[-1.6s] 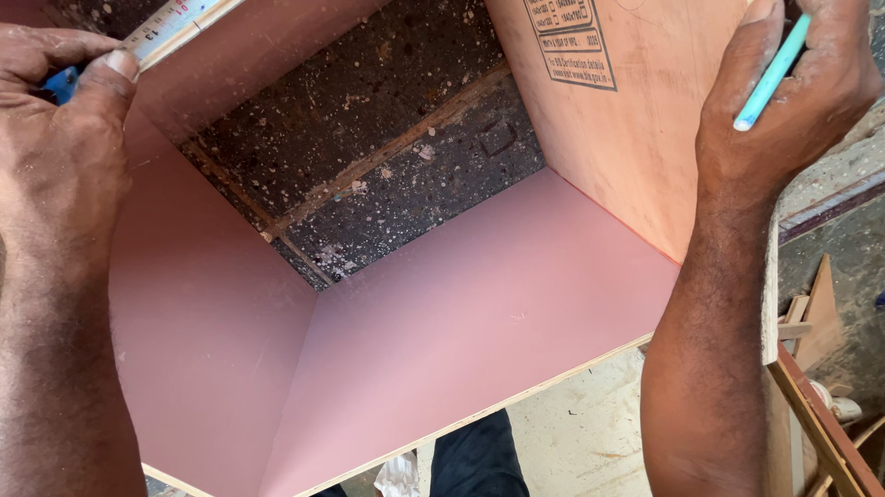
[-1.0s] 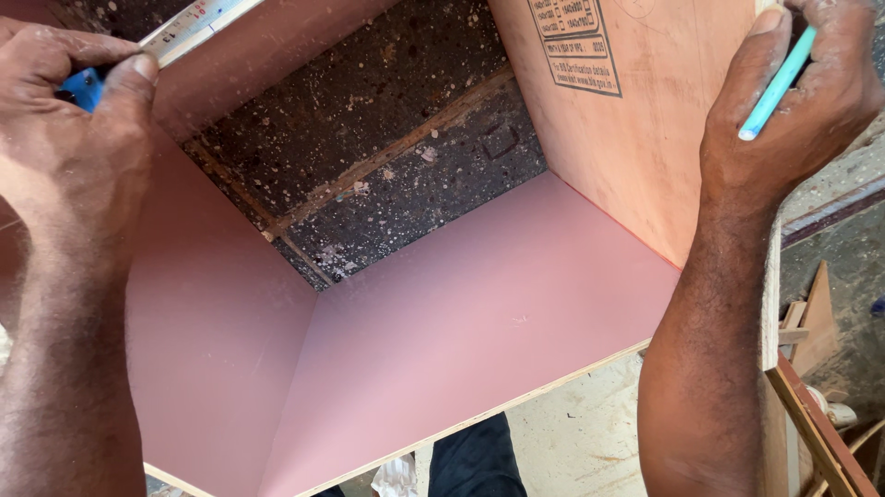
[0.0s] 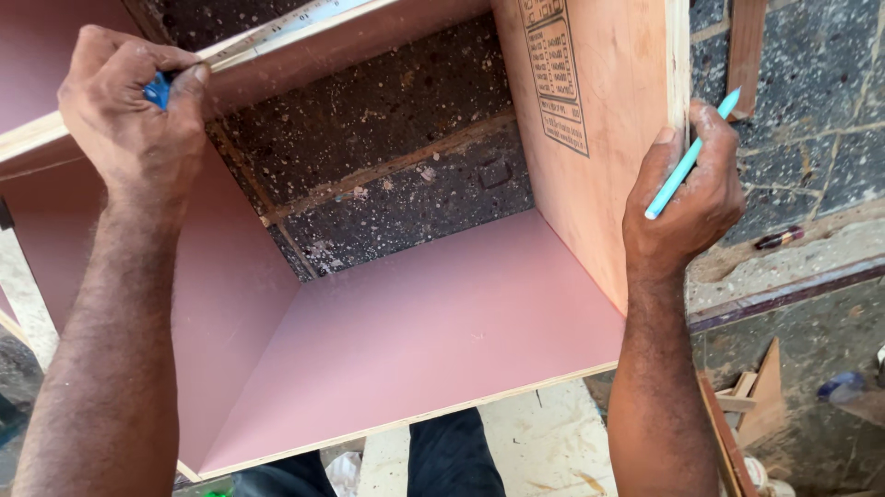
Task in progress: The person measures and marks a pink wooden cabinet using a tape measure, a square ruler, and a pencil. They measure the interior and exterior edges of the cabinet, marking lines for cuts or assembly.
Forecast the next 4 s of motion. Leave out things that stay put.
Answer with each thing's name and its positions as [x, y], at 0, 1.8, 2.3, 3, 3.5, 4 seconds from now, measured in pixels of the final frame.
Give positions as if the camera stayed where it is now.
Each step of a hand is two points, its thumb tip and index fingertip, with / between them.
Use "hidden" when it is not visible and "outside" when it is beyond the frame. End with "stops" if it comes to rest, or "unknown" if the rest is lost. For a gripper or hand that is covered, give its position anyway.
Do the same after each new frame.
turquoise pencil: [689, 159] [672, 164] [675, 159] [667, 162] stops

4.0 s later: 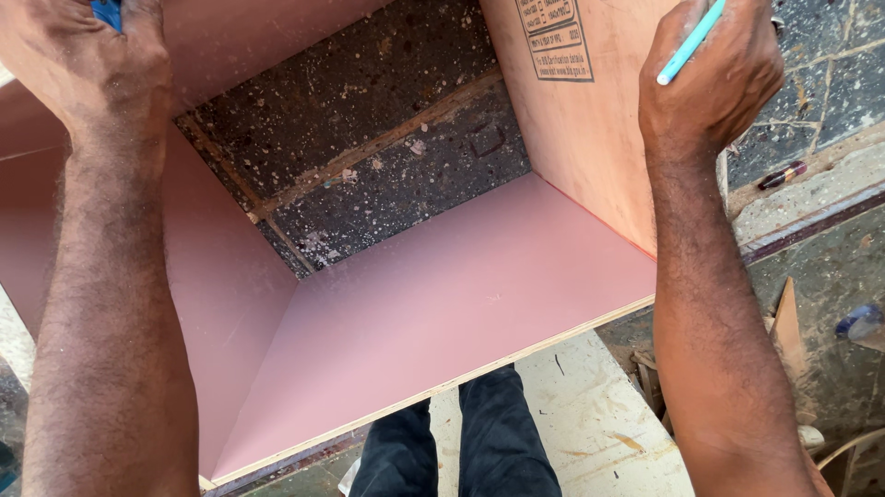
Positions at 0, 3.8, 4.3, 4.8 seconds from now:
turquoise pencil: [691, 41] outside [440, 254] [76, 301]
blue tape measure: [106, 12] [104, 18] [242, 335] [233, 487]
left hand: [124, 3]/[128, 28] [135, 14]/[127, 15] [256, 315]/[216, 306] [218, 461]/[195, 471]
right hand: [705, 7]/outside outside [408, 250]/[403, 241] [20, 327]/[35, 283]

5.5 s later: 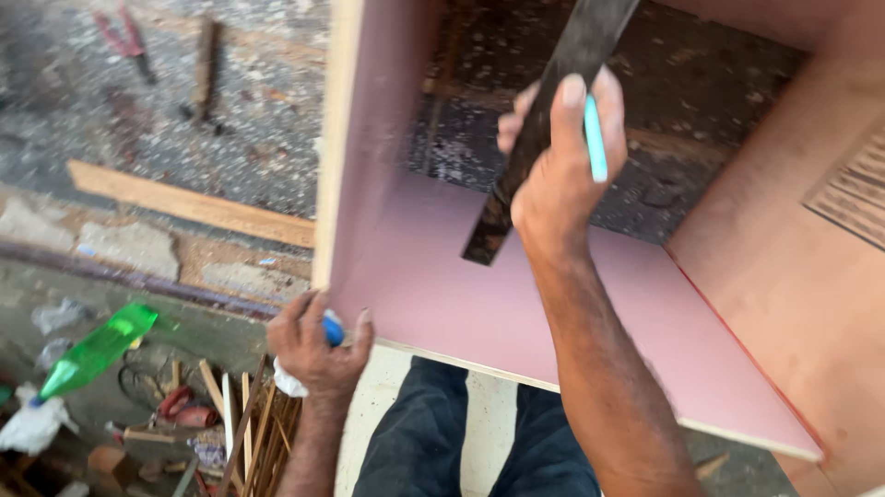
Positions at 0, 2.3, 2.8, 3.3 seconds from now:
turquoise pencil: [595, 135] outside hidden hidden
metal try square: [553, 117] hidden hidden outside
right hand: [574, 86]/[567, 58] outside unknown

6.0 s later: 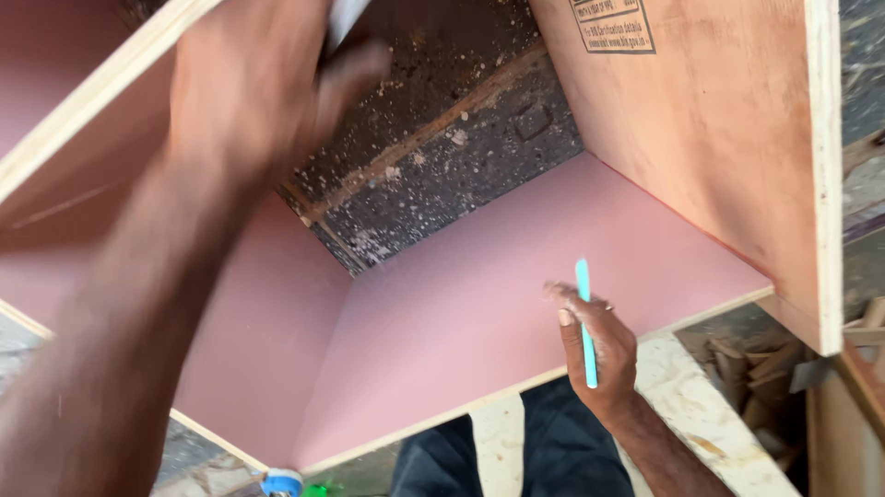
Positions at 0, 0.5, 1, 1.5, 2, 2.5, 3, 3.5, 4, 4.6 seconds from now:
turquoise pencil: [586, 324] [437, 369] [201, 317] [91, 270] [121, 263] [116, 285] [268, 409] [189, 205] hidden hidden
blue tape measure: [282, 483] [282, 483] [282, 483] [284, 487] [291, 481] outside outside outside [271, 486] [278, 478]
metal try square: [343, 22] [312, 377] [73, 284] [64, 265] [75, 247] [80, 282] [193, 475] [271, 438] [278, 419] [281, 411]
left hand: [380, 91]/[309, 72] [274, 411]/[261, 411] [296, 488]/[234, 492] [299, 470]/[260, 470] [303, 463]/[270, 462] [238, 489]/[225, 488] outside [249, 496]/outside [286, 479]/[267, 476] [295, 473]/[279, 472]
right hand: [552, 307]/[553, 286] [416, 395]/[402, 351] [190, 334]/[172, 299] [87, 280]/[46, 255] [95, 259]/[73, 245] [103, 297]/[115, 287] [255, 437]/[264, 420] [175, 219]/[168, 211] unknown

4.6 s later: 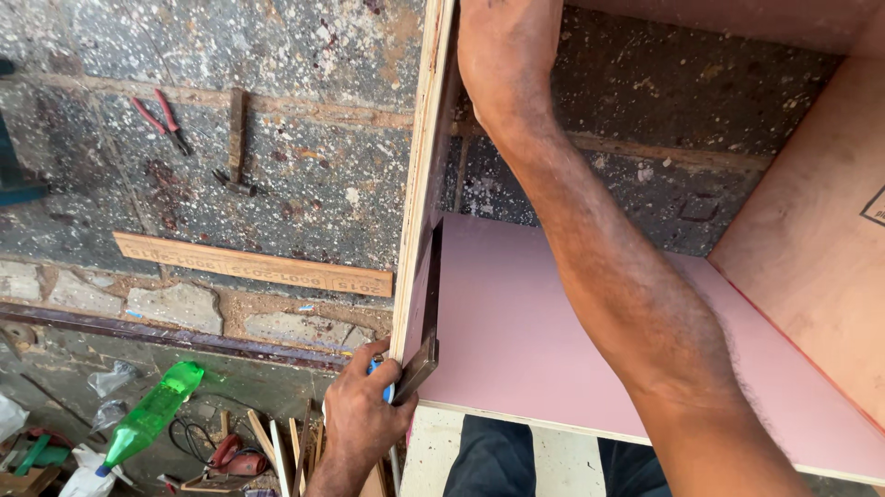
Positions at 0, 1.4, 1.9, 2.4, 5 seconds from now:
turquoise pencil: hidden [548, 40] hidden hidden outside
right hand: outside [521, 50]/[516, 11] [486, 29]/[486, 10] unknown

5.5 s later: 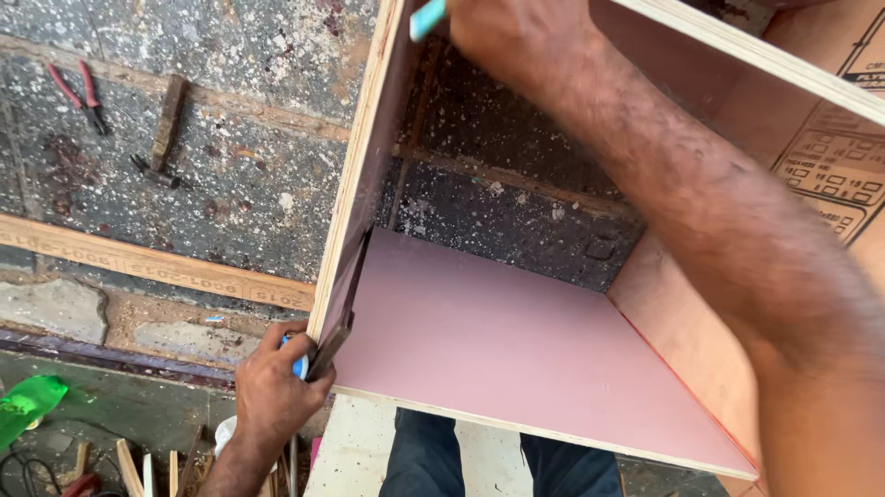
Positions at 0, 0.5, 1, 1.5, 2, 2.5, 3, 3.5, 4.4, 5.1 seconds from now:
turquoise pencil: [554, 161] [593, 295] [621, 391] outside outside [622, 473] [596, 388] [628, 419] outside outside
blue tape measure: [296, 359] [295, 358] [268, 364] [401, 388] [535, 412] [604, 402] [583, 397] [599, 398] [599, 467] [547, 450]
metal try square: [347, 304] [343, 294] [335, 286] [548, 444] outside outside [604, 364] hidden hidden hidden
left hand: [329, 364]/[317, 353] [330, 360]/[318, 343] [306, 363]/[319, 357] [378, 425]/[390, 399] [538, 424]/[543, 394] [608, 400]/[606, 382] [586, 392]/[583, 376] [602, 396]/[600, 378] [606, 474]/[617, 444] [555, 443]/[558, 436]

